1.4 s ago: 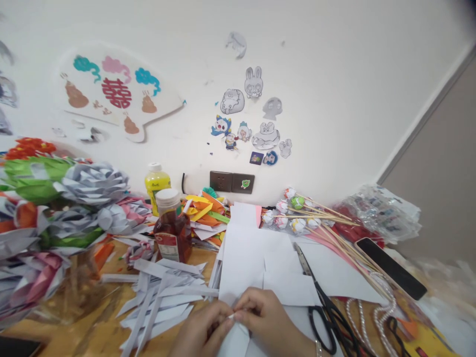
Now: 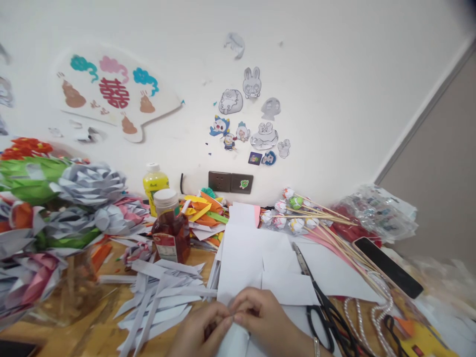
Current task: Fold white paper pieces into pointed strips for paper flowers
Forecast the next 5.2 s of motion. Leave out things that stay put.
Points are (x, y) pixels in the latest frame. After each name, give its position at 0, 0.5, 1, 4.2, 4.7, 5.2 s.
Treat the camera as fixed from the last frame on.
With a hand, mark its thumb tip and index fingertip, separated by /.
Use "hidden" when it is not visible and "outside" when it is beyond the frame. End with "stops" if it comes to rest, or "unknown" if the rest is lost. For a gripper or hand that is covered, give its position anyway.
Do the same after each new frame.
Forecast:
small folded white paper piece: (235, 340) (232, 333) (230, 335) hidden (221, 301) (232, 309)
right hand: (234, 319)/(231, 315) (240, 300)/(235, 300) (236, 310)/(234, 310) (323, 282)/(295, 267) (236, 299)/(237, 299) (246, 294)/(244, 298)

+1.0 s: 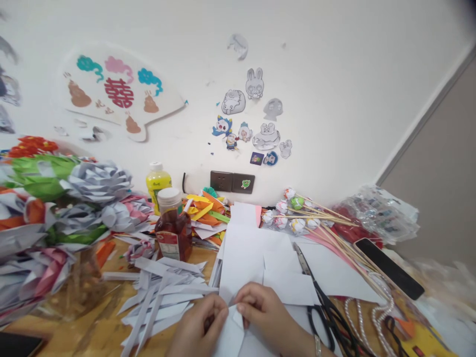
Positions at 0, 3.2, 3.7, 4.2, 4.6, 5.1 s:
small folded white paper piece: (231, 333) hidden (223, 299) (233, 308) stops
right hand: (238, 309)/(235, 309) (324, 281)/(297, 266) (238, 297)/(238, 298) (247, 293)/(246, 297) (248, 288)/(247, 292) (255, 295)/(245, 299)

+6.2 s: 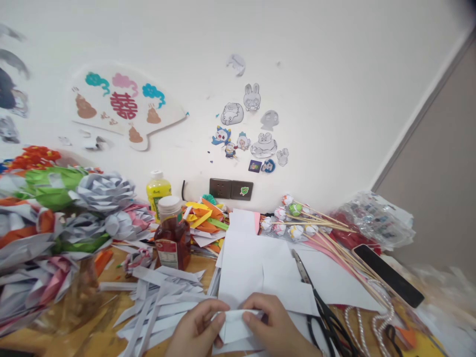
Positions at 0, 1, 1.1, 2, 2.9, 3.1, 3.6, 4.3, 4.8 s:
small folded white paper piece: (235, 326) (236, 336) (236, 336) (237, 338) (237, 333) (238, 334) (235, 342) stops
left hand: (229, 314)/(230, 314) (231, 322)/(237, 326) (230, 322)/(237, 327) (231, 325)/(237, 325) (228, 320)/(239, 314) (230, 325)/(237, 318) (231, 322)/(241, 320) (227, 327)/(233, 334) (225, 325)/(230, 322)
right hand: (243, 312)/(241, 322) (240, 319)/(239, 330) (239, 319)/(239, 331) (242, 317)/(238, 327) (242, 312)/(240, 324) (242, 313)/(239, 324) (242, 318)/(238, 329) (241, 322)/(237, 329) (241, 322)/(238, 328)

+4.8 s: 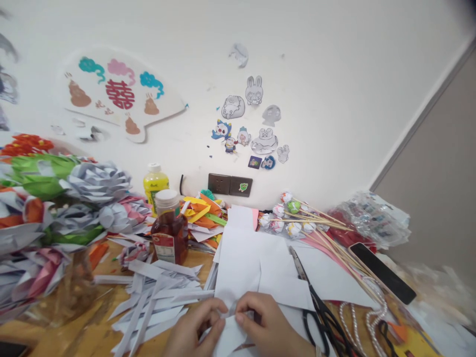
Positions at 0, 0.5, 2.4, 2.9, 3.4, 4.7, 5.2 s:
small folded white paper piece: (230, 336) (230, 332) (234, 338) (230, 327) (231, 316) (253, 312) (236, 337)
right hand: (238, 316)/(235, 321) (239, 307)/(240, 314) (238, 316)/(236, 329) (239, 311)/(236, 320) (245, 290)/(247, 302) (255, 281)/(247, 281) (238, 316)/(229, 315)

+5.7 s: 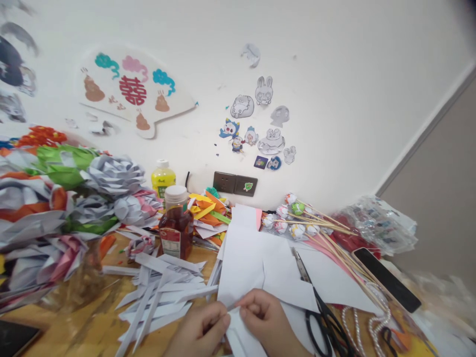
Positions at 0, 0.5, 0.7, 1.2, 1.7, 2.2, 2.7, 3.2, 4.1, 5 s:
small folded white paper piece: (241, 335) (241, 337) (240, 339) (234, 342) (234, 342) (236, 345) (236, 347) (236, 347) (233, 317) (230, 294)
left hand: (233, 312)/(225, 339) (234, 318)/(223, 343) (233, 323)/(223, 352) (233, 312)/(228, 336) (232, 314)/(227, 341) (231, 319)/(226, 348) (232, 319)/(226, 350) (230, 316)/(229, 337) (220, 290)/(217, 309) (218, 283)/(215, 295)
right hand: (238, 309)/(236, 313) (239, 311)/(237, 316) (238, 313)/(239, 320) (242, 325)/(230, 327) (236, 327)/(236, 328) (238, 326)/(238, 336) (238, 325)/(240, 336) (236, 323)/(239, 335) (248, 291)/(240, 304) (243, 295)/(248, 309)

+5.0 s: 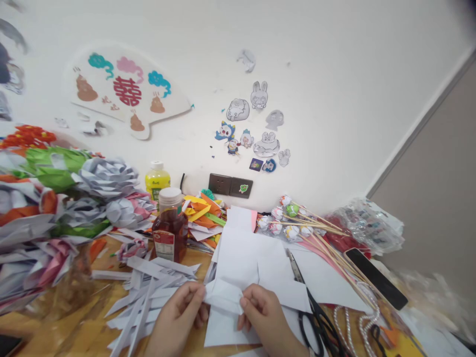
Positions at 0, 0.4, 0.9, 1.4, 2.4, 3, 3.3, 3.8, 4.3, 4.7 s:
small folded white paper piece: (224, 297) (226, 307) (227, 306) (227, 306) (230, 304) (230, 314) (232, 315) (228, 317) (227, 327) (228, 325)
left hand: (212, 286)/(209, 298) (218, 296)/(215, 299) (220, 297)/(217, 308) (221, 296)/(217, 309) (221, 300)/(223, 294) (229, 304)/(224, 315) (231, 308)/(226, 313) (224, 308)/(225, 314) (222, 316)/(225, 326) (228, 315)/(225, 330)
right hand: (237, 297)/(242, 311) (238, 298)/(241, 314) (241, 293)/(242, 307) (241, 293)/(241, 305) (246, 291)/(244, 293) (244, 304)/(235, 310) (243, 305)/(235, 308) (235, 307)/(232, 313) (230, 318)/(228, 320) (232, 313)/(233, 325)

